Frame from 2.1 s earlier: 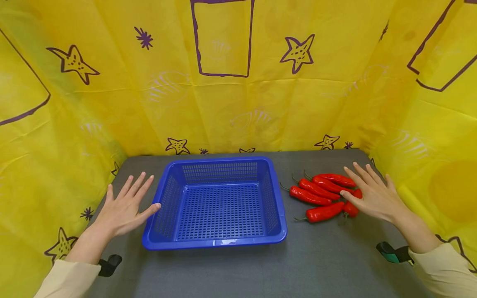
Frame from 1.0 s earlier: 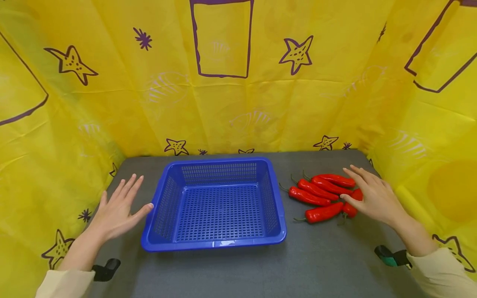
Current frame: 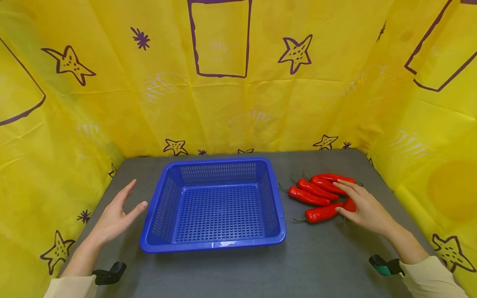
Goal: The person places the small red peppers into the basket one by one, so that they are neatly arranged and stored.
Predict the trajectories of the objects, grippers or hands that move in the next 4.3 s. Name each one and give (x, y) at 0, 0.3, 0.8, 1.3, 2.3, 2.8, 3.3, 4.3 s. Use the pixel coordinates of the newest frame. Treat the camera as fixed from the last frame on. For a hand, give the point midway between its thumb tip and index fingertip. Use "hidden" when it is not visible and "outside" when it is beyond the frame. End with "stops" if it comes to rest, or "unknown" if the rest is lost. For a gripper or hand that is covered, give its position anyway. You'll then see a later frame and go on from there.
left hand: (135, 192) (136, 193) (142, 196) (148, 200) (151, 201) stops
right hand: (335, 199) (332, 201) (329, 202) (327, 205) (324, 213) (321, 214) (318, 216) (318, 212)

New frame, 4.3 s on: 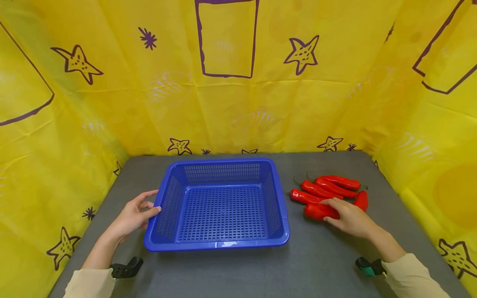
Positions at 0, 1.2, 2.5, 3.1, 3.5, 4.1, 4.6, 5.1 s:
red pepper: (324, 213) (319, 187) (283, 172) (262, 175) (251, 177) (235, 181) (225, 187) (216, 193)
right hand: (322, 214) (316, 189) (278, 170) (259, 171) (247, 174) (232, 178) (222, 184) (213, 191)

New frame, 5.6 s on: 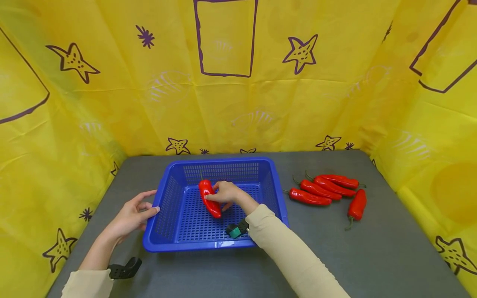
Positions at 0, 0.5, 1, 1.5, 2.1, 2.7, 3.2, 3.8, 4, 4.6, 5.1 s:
red pepper: (209, 199) (205, 204) (196, 207) (190, 210) (186, 212) (182, 214) stops
right hand: (206, 196) (201, 203) (194, 208) (187, 209) (184, 206) (183, 204) (186, 202) (191, 196) (191, 194) (198, 187) (212, 180)

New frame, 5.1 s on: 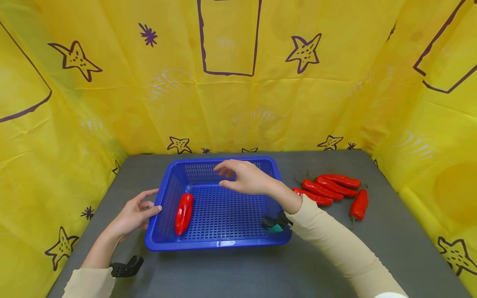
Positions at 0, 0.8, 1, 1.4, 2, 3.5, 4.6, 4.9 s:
right hand: (214, 179) (257, 171) (267, 172) (284, 173) (301, 179) (310, 194) (305, 198) (304, 198)

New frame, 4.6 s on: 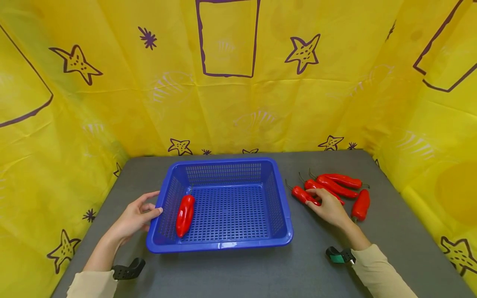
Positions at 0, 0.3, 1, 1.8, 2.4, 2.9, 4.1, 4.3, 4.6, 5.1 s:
red pepper: (308, 199) (308, 199) (307, 200) (306, 201) (307, 197) (306, 190) (299, 174) (296, 174) (288, 171) (275, 172)
right hand: (306, 198) (305, 199) (303, 200) (304, 198) (305, 193) (303, 183) (297, 164) (294, 162) (286, 159) (271, 161)

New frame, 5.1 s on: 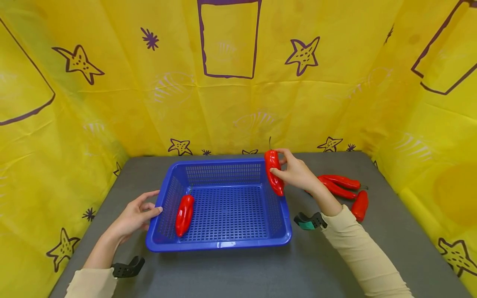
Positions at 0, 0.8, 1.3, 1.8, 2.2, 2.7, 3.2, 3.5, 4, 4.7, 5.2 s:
red pepper: (274, 172) (252, 178) (241, 181) (234, 185) (228, 189) (221, 195) (215, 200) (213, 202) (210, 207) (205, 212) (203, 213)
right hand: (271, 161) (248, 166) (236, 170) (228, 175) (223, 179) (216, 185) (210, 190) (208, 192) (205, 198) (201, 202) (198, 204)

